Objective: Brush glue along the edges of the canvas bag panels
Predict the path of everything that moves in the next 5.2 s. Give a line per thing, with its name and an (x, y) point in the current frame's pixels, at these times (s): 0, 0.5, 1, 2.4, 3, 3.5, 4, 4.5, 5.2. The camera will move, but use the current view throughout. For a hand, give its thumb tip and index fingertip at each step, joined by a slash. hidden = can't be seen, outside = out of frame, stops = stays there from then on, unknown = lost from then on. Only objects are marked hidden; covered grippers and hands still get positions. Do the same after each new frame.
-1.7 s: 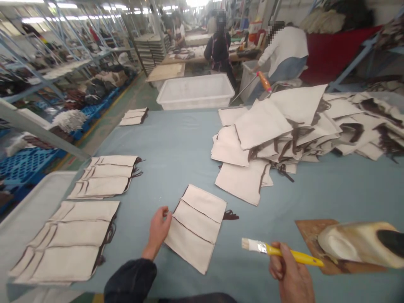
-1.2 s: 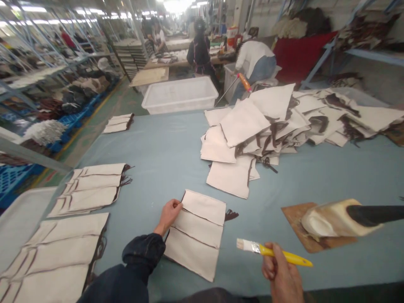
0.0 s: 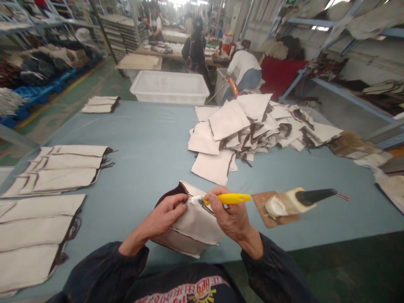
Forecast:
yellow-handled glue brush: (220, 199) (222, 211) (230, 209) (229, 195) (205, 198) (201, 193) (205, 193) (201, 191) (214, 208)
cream canvas bag with brown seams: (189, 221) (190, 226) (188, 215) (186, 209) (183, 219) (186, 214) (189, 215) (192, 217) (188, 197)
left hand: (191, 206)/(194, 209) (189, 212)/(193, 213) (180, 217)/(180, 226) (179, 220)/(185, 208) (174, 207)/(179, 207) (180, 208)/(179, 210) (182, 210)/(182, 213) (185, 209)/(185, 213) (183, 214)/(190, 218)
right hand: (207, 195)/(203, 202) (209, 203)/(204, 209) (220, 203)/(213, 206) (224, 189)/(216, 195) (203, 192)/(197, 199) (190, 191)/(187, 199) (194, 189)/(191, 197) (194, 190)/(191, 196) (205, 202)/(199, 209)

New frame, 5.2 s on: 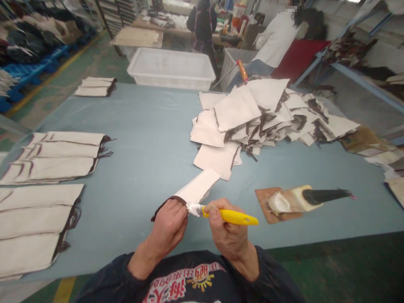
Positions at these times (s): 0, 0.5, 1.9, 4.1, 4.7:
yellow-handled glue brush: (222, 215) (219, 216) (227, 189) (252, 187) (240, 183)
cream canvas bag with brown seams: (191, 195) (189, 195) (190, 194) (219, 224) (204, 221)
left hand: (186, 213)/(193, 218) (186, 215)/(193, 218) (184, 212)/(194, 209) unknown
right hand: (213, 207)/(205, 213) (212, 204)/(205, 213) (224, 178)/(216, 192) (245, 184)/(231, 179) (236, 179)/(224, 177)

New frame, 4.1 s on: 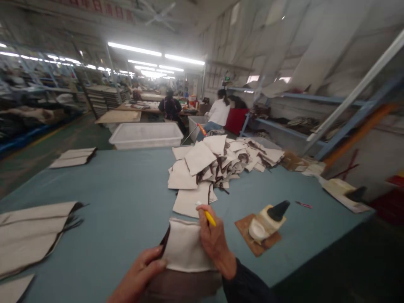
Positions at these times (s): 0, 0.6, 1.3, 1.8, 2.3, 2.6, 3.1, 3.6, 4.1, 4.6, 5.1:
yellow-handled glue brush: (207, 215) (202, 215) (199, 231) (191, 253) (196, 248) (197, 245) (204, 250) (185, 282) (188, 270) (193, 267) (189, 240)
cream canvas bag with brown seams: (188, 255) (178, 261) (175, 294) (161, 273) (175, 275) (176, 274) (169, 256) (167, 255) (166, 254) (169, 254) (181, 279)
right hand: (200, 213)/(194, 213) (196, 213)/(192, 214) (194, 230)/(189, 227) (188, 252)/(183, 248) (191, 247)/(187, 246) (194, 245)/(189, 241) (196, 245)/(191, 254) (178, 272)/(173, 285) (178, 270)/(173, 281) (185, 261)/(179, 273) (181, 237)/(179, 250)

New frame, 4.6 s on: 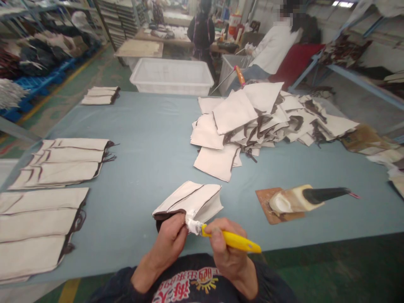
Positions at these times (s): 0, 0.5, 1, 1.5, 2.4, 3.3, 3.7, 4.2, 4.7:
yellow-handled glue brush: (222, 236) (218, 206) (215, 209) (223, 204) (219, 187) (219, 247) (226, 244) (215, 261) (235, 218)
cream canvas bag with brown seams: (191, 205) (204, 235) (201, 241) (202, 235) (199, 218) (203, 214) (202, 210) (203, 214) (202, 217)
left hand: (186, 222)/(188, 233) (201, 225)/(205, 222) (194, 224)/(200, 223) (192, 218)/(197, 219) unknown
right hand: (213, 227)/(204, 234) (210, 201)/(205, 211) (210, 205)/(203, 213) (213, 197)/(206, 204) (213, 184)/(208, 186) (211, 236)/(204, 246) (212, 236)/(205, 245) (204, 245)/(199, 256) (232, 206)/(223, 219)

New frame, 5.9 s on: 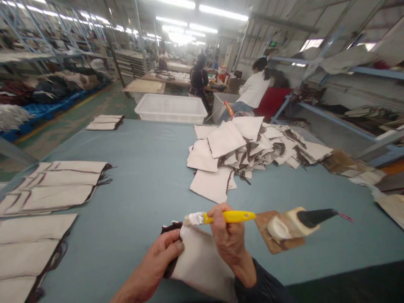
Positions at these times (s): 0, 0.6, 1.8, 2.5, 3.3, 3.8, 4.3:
yellow-handled glue brush: (220, 217) (216, 222) (252, 258) (229, 241) (219, 225) (202, 224) (227, 207)
cream canvas bag with brown seams: (199, 259) (198, 261) (194, 240) (184, 227) (192, 240) (181, 244) (169, 222)
left hand: (191, 242)/(199, 235) (193, 249)/(199, 241) (181, 261)/(189, 266) (184, 256)/(197, 252) (182, 236)/(190, 228) (173, 238)/(181, 228) (143, 218)/(156, 210)
right hand: (214, 213)/(207, 220) (207, 218)/(200, 225) (236, 244)/(224, 252) (220, 237)/(212, 246) (212, 218)/(203, 226) (200, 215)/(196, 223) (226, 198)/(220, 206)

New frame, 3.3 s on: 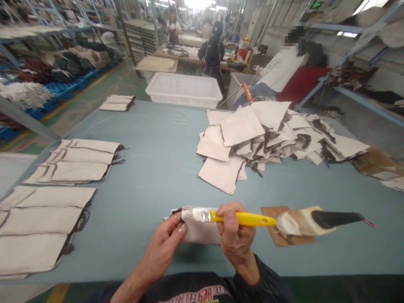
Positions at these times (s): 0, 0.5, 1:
yellow-handled glue brush: (229, 217) (211, 214) (238, 200)
cream canvas bag with brown seams: (199, 227) (188, 229) (176, 207)
left hand: (189, 223)/(197, 215) (181, 224)/(188, 214) (151, 201)/(163, 194)
right hand: (222, 210)/(211, 215) (209, 205)/(204, 212) (239, 190)/(230, 197)

